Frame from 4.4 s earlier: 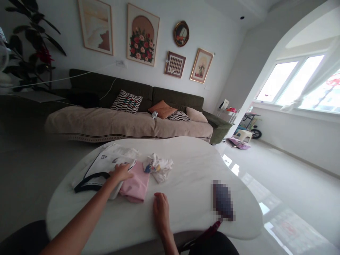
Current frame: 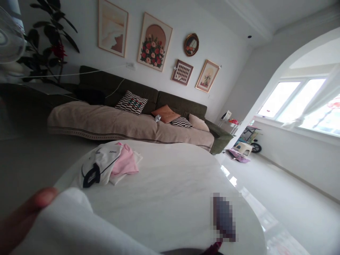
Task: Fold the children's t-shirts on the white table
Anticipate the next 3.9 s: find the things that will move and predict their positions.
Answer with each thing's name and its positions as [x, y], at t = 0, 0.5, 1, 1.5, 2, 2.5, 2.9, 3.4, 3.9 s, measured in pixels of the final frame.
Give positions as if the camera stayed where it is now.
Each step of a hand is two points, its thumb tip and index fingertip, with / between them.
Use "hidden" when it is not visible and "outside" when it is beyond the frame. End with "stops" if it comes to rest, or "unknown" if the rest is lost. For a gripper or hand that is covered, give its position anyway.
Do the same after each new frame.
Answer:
white t-shirt with colorful cartoon print: hidden [190, 163] [166, 201] [166, 196] [165, 199] [166, 190] [163, 187] [163, 185] [174, 186]

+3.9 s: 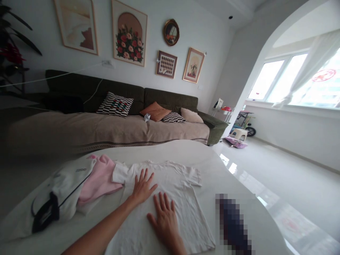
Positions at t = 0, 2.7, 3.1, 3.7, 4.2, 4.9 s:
white t-shirt with colorful cartoon print: [167, 198] [174, 206] [167, 211] [166, 215] [147, 214] [151, 231]
left hand: [154, 185]/[151, 174] [158, 182]/[156, 172] [155, 195]/[152, 181] [152, 198]/[154, 185] [149, 199]/[152, 187] [151, 205]/[149, 191]

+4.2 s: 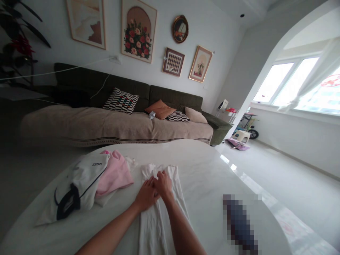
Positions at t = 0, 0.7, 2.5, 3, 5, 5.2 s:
white t-shirt with colorful cartoon print: [159, 209] [164, 224] [160, 207] [163, 222] [161, 217] [161, 217]
right hand: [159, 177]/[158, 176] [192, 247]/[187, 249] [163, 173]/[163, 166] outside [185, 202]/[183, 199] [182, 198]/[185, 195]

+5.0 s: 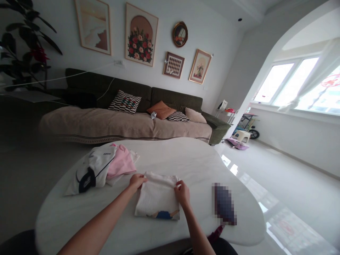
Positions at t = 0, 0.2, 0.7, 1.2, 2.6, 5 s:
white t-shirt with colorful cartoon print: [158, 197] [159, 197] [164, 166] [152, 204] [147, 202] [200, 170]
right hand: [178, 186]/[177, 184] [177, 183]/[179, 181] [183, 169]/[181, 167] [175, 206]/[171, 197] [148, 208]/[148, 197] [94, 191]/[92, 190]

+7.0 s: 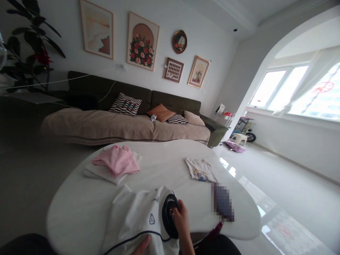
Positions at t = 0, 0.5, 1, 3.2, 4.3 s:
white number 7 jersey with navy trim: [141, 220] [151, 227] [156, 209] [165, 208] [167, 194]
right hand: [174, 205]/[174, 207] [195, 197]/[194, 196] [207, 155]/[208, 150] [219, 164]/[220, 167] [181, 201]/[179, 193]

